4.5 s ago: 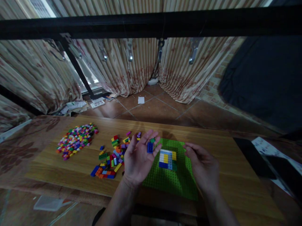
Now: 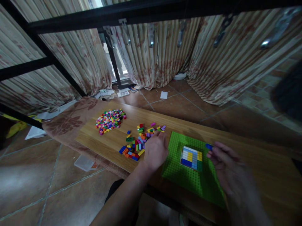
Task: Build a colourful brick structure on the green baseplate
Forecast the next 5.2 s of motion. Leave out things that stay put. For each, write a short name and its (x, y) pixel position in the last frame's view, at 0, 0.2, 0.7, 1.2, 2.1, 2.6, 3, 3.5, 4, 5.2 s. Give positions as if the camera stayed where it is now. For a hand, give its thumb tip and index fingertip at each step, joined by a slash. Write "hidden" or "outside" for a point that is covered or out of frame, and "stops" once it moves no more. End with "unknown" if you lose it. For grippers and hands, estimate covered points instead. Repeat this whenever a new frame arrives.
blue brick: (209, 147) (203, 148) (191, 150) (199, 146) (189, 148) (188, 148) (190, 149) (187, 138) (185, 137) (189, 148)
left hand: (167, 141)/(170, 139) (184, 144)/(186, 141) (195, 148)/(198, 149) (179, 139)/(181, 139) (185, 144)/(187, 152) (185, 144)/(186, 152) (184, 143)/(186, 145) (176, 142)/(179, 140) (176, 140)/(179, 139) (183, 144)/(188, 146)
right hand: (213, 149)/(216, 145) (203, 149)/(206, 142) (191, 153)/(190, 142) (200, 148)/(198, 145) (192, 150)/(189, 147) (192, 150)/(188, 147) (194, 152)/(194, 143) (200, 147)/(196, 145) (187, 139)/(182, 137) (191, 150)/(186, 147)

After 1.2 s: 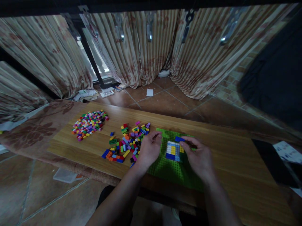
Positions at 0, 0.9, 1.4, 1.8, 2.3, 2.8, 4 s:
blue brick: (180, 139) (171, 143) (171, 143) (173, 143) (170, 133) (168, 133) (171, 143)
left hand: (162, 135)/(164, 135) (168, 140)/(170, 147) (168, 139)/(170, 147) (167, 139)/(169, 140) (160, 138)/(163, 136) (159, 137)/(162, 135) (166, 139)/(171, 141)
right hand: (181, 142)/(180, 139) (174, 144)/(172, 142) (174, 144)/(172, 142) (176, 146)/(176, 137) (181, 141)/(178, 139) (170, 134)/(166, 133) (173, 145)/(169, 142)

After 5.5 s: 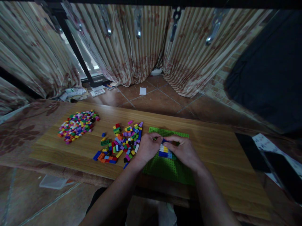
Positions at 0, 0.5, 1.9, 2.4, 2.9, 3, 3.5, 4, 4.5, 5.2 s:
dark green brick: (105, 143) (105, 143) (105, 143) (105, 143) (104, 143) (105, 144) (118, 132) (164, 146) (184, 138) (174, 143)
left hand: (162, 138)/(165, 141) (162, 138)/(166, 141) (160, 141)/(162, 144) (131, 132)/(136, 131) (99, 146)/(105, 142) (101, 147)/(106, 144) (119, 140)/(119, 137) (163, 148)/(161, 154) (165, 132)/(164, 140) (169, 139)/(172, 136)
right hand: (165, 142)/(162, 140) (165, 140)/(163, 139) (177, 140)/(177, 144) (183, 135)/(181, 140) (186, 131)/(184, 133) (187, 130)/(185, 133) (183, 131)/(180, 131) (164, 150)/(158, 142) (185, 141)/(182, 138) (175, 146)/(172, 141)

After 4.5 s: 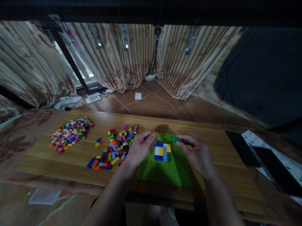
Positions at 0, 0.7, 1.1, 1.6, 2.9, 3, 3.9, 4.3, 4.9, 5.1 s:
dark green brick: (176, 139) (167, 145) stops
narrow white brick: (132, 153) (132, 153) (132, 153) (132, 153) (132, 153) (132, 153) (132, 153) (131, 155) (142, 146) (144, 146)
left hand: (157, 135)/(157, 142) (163, 142)/(165, 138) (164, 144)/(166, 139) (164, 143)/(167, 139) (151, 133)/(160, 131) (151, 133)/(160, 131) (92, 129)/(94, 130) (93, 129)/(93, 131) (143, 142)/(143, 149) (146, 144)/(146, 149)
right hand: (177, 143)/(174, 139) (168, 148)/(166, 143) (167, 146)/(165, 143) (169, 143)/(167, 144) (173, 140)/(170, 143) (173, 140)/(170, 143) (133, 160)/(127, 158) (130, 158)/(128, 152) (140, 150)/(139, 141) (142, 151)/(142, 140)

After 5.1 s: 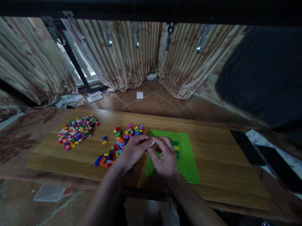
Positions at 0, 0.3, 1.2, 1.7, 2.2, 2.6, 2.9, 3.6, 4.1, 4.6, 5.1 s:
narrow white brick: (152, 143) (161, 147) (174, 146) stops
narrow yellow brick: (122, 159) (122, 159) (122, 159) (122, 159) (122, 159) (122, 159) (122, 159) (122, 159) (122, 159) (123, 158) (150, 151)
left hand: (156, 141)/(155, 146) (161, 146)/(160, 148) (173, 143)/(176, 140) (171, 144)/(174, 140) (171, 144)/(173, 141) (170, 143)/(173, 140) (167, 140)/(171, 138) (145, 133)/(150, 134) (122, 154)/(123, 157) (120, 159)/(118, 160) (150, 156)/(147, 157)
right hand: (151, 148)/(150, 138) (159, 148)/(155, 144) (179, 146)/(177, 147) (179, 145)/(178, 142) (177, 144)/(176, 143) (180, 141)/(178, 144) (178, 141)/(177, 142) (181, 138)/(180, 137) (174, 141)/(172, 141) (190, 135)/(188, 134) (185, 139)/(181, 138)

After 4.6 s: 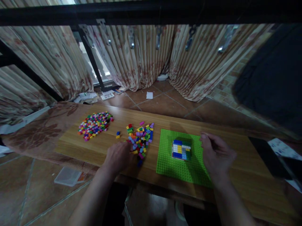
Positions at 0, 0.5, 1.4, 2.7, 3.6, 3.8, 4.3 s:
narrow yellow brick: (134, 153) (162, 148) (187, 148) (189, 147) (187, 149) stops
left hand: (131, 153)/(130, 154) (162, 152)/(159, 153) (179, 141)/(182, 141) (185, 145)/(185, 141) (172, 130)/(175, 131) (170, 133)/(177, 132) (174, 134)/(175, 131)
right hand: (204, 136)/(202, 135) (198, 139)/(194, 138) (193, 148)/(189, 149) (193, 145)/(190, 144) (198, 139)/(193, 144) (194, 140)/(188, 144) (194, 141)/(190, 144)

